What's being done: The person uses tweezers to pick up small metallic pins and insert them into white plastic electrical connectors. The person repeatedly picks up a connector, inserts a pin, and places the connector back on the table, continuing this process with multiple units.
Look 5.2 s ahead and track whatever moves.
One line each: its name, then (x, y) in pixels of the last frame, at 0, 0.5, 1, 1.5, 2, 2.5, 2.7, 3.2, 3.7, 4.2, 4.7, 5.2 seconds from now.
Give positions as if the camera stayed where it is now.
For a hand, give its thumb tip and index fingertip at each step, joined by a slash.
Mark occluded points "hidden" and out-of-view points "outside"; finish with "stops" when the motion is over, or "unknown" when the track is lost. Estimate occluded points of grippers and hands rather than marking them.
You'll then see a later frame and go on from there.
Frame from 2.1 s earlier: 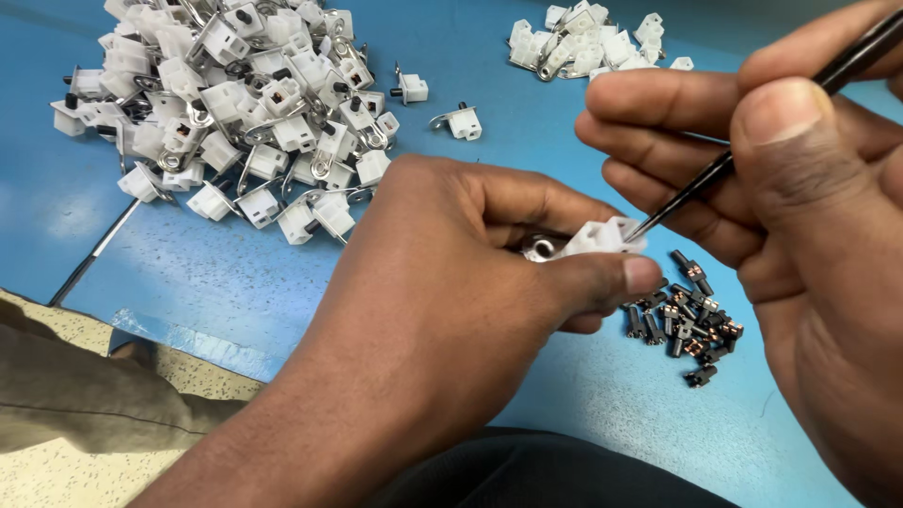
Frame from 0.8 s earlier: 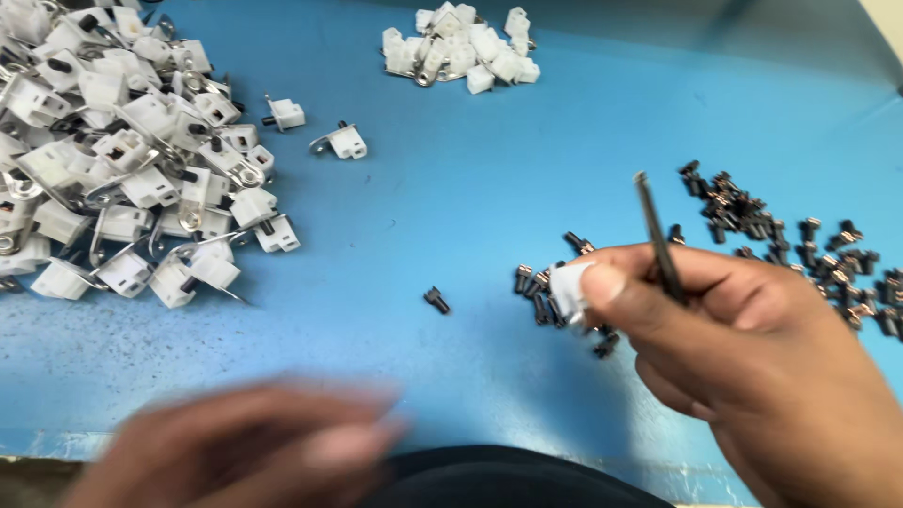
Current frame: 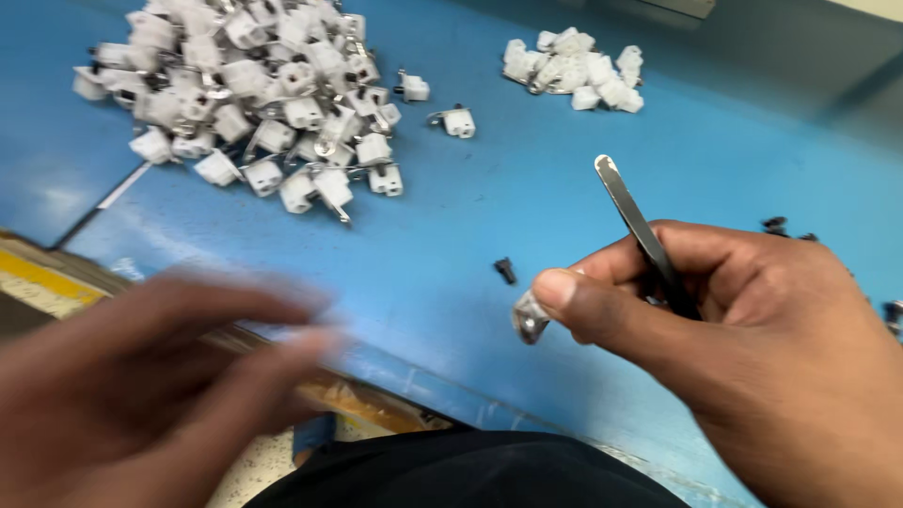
metal tweezers: (646, 240) (787, 251) (797, 148) (723, 237) (755, 147) (618, 82) (625, 78) (654, 273) (689, 131) (745, 148) (696, 115) (542, 86)
white plastic connector with metal tab: (531, 316) (554, 273) (608, 220) (559, 220) (595, 223) (274, 39) hidden hidden hidden hidden hidden hidden
white plastic connector with metal tab: hidden hidden hidden hidden hidden hidden (592, 103) (482, 293) (532, 251) (533, 242) (551, 247) (263, 53)
white plastic connector with metal tab: hidden hidden hidden hidden hidden hidden hidden (516, 98) (516, 98) (516, 98) (516, 98) (522, 118)
small black pin with copper contact: hidden hidden (662, 236) (592, 248) hidden hidden hidden hidden hidden hidden hidden hidden
small black pin with copper contact: hidden hidden hidden hidden hidden hidden hidden (593, 289) (586, 200) (557, 239) (574, 240) hidden
left hand: (322, 344)/(301, 318) (600, 336)/(571, 314) (632, 291)/(596, 283) (610, 281)/(582, 272) (609, 294)/(585, 300) (299, 66)/(268, 43) (325, 98)/(300, 44) (523, 322)/(498, 315) (559, 293)/(539, 275) (565, 280)/(546, 266) (583, 282)/(557, 275) (314, 79)/(291, 35)
right hand: (542, 271)/(570, 292) (736, 278)/(750, 250) (743, 222)/(709, 232) (702, 188)/(665, 180) (685, 129)/(655, 116) (584, 111)/(622, 106) (593, 114)/(624, 112) (605, 299)/(622, 317) (606, 205)/(598, 186) (707, 116)/(669, 106) (641, 111)/(622, 108) (522, 118)/(543, 100)

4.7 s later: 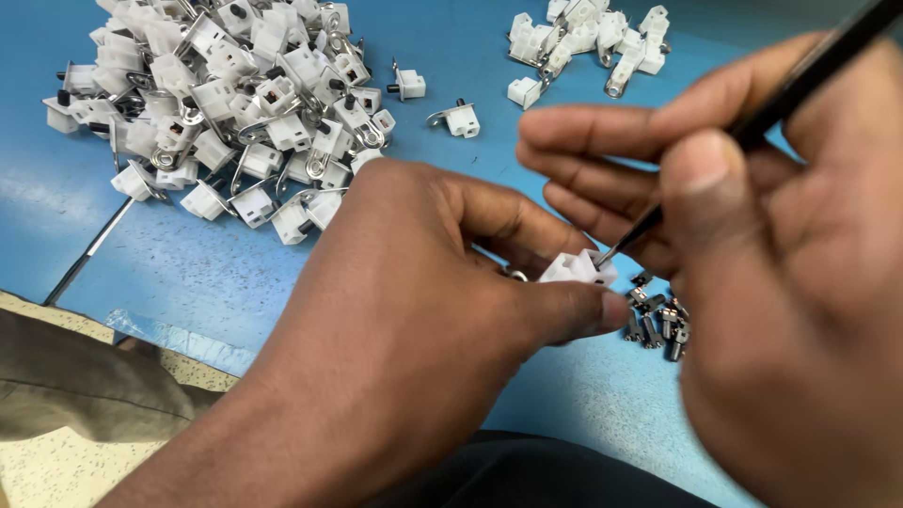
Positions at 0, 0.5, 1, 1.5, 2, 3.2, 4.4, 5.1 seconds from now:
metal tweezers: (755, 127) (552, 60) (629, 156) (696, 240) (648, 248) (730, 115) (711, 188) (813, 152)
white plastic connector with metal tab: (573, 271) (237, 63) hidden hidden hidden hidden hidden hidden
white plastic connector with metal tab: (526, 92) (531, 97) (556, 182) (501, 284) (529, 287) (567, 251) (593, 196) (563, 226)
small black pin with copper contact: hidden hidden hidden hidden hidden (604, 243) hidden (594, 223)
left hand: (613, 316)/(581, 299) (297, 86)/(265, 38) (578, 220)/(547, 155) (536, 326)/(507, 291) (575, 333)/(550, 300) (613, 298)/(590, 274) (563, 209)/(606, 168) (610, 276)/(580, 243)
right hand: (683, 127)/(655, 115) (532, 98)/(554, 75) (602, 211)/(572, 155) (665, 277)/(683, 280) (637, 297)/(662, 293) (669, 213)/(659, 196) (651, 226)/(614, 223) (827, 118)/(769, 100)

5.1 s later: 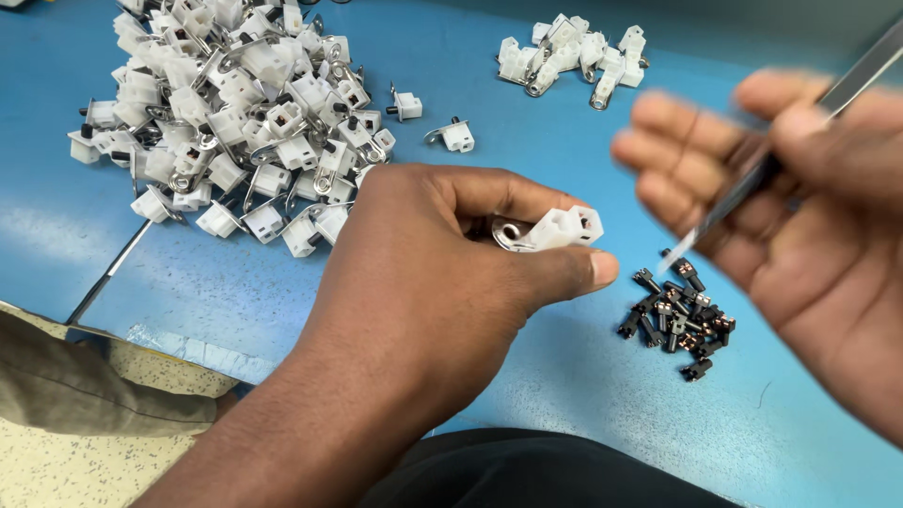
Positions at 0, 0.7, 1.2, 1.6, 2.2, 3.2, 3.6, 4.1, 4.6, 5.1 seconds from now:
metal tweezers: (783, 148) (716, 71) (644, 89) (663, 258) (690, 240) (754, 112) (673, 98) (615, 79) (710, 228) (681, 227)
white plastic connector with metal tab: (557, 229) (348, 120) hidden hidden hidden hidden hidden hidden hidden hidden
white plastic connector with metal tab: (607, 82) (607, 82) (582, 139) (502, 276) (560, 267) (572, 244) (421, 156) hidden hidden hidden
white plastic connector with metal tab: hidden hidden hidden hidden hidden hidden hidden (571, 120) (561, 287) (533, 288)
left hand: (604, 271)/(575, 244) (399, 154)/(394, 115) (460, 161)/(410, 99) (571, 317)/(547, 313) (592, 281)/(572, 294) (634, 278)/(623, 274) (449, 189)/(438, 159) (451, 147)/(409, 70) (603, 327)/(585, 306) (581, 322)/(563, 299)
right hand: (792, 117)/(738, 104) (673, 96)/(674, 83) (614, 163)/(613, 167) (651, 291)/(669, 276) (601, 236)/(617, 238) (689, 93)/(656, 88) (643, 79)/(625, 67) (579, 138)/(594, 142) (680, 266)/(707, 258) (656, 258)/(670, 246)

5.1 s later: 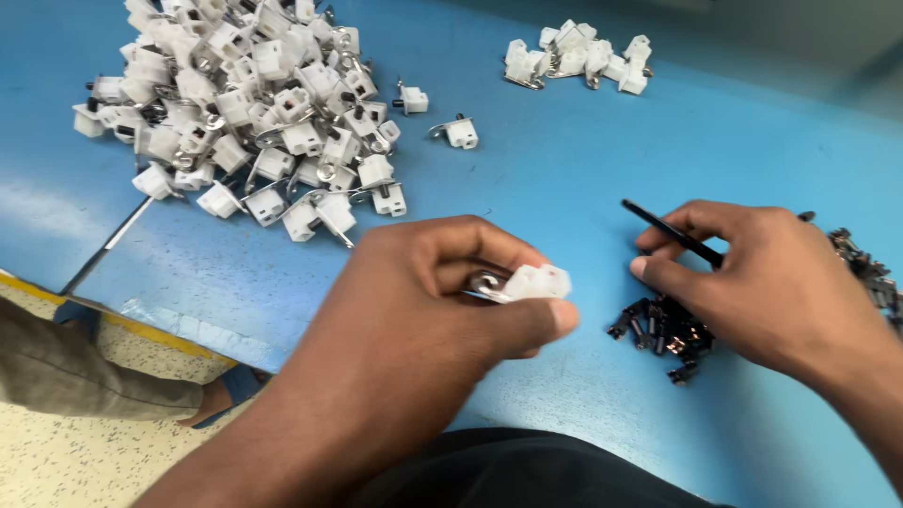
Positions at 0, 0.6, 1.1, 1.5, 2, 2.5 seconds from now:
metal tweezers: (676, 236) (697, 181) (673, 216) (686, 153) (659, 220) (663, 269)
white plastic connector with metal tab: (528, 284) (552, 266) (543, 270) (560, 271) (583, 228) (558, 245)
small black pin with copper contact: hidden (627, 223) (584, 258) (597, 266) hidden hidden
left hand: (573, 319)/(556, 297) (579, 306)/(560, 286) (586, 302)/(563, 287) (598, 303)/(580, 273) (570, 234)/(598, 222) (601, 272)/(575, 269)
right hand: (649, 265)/(663, 254) (639, 231)/(649, 222) (613, 279)/(621, 230) (651, 204)/(644, 217) (634, 258)/(606, 257) (644, 248)/(627, 218)

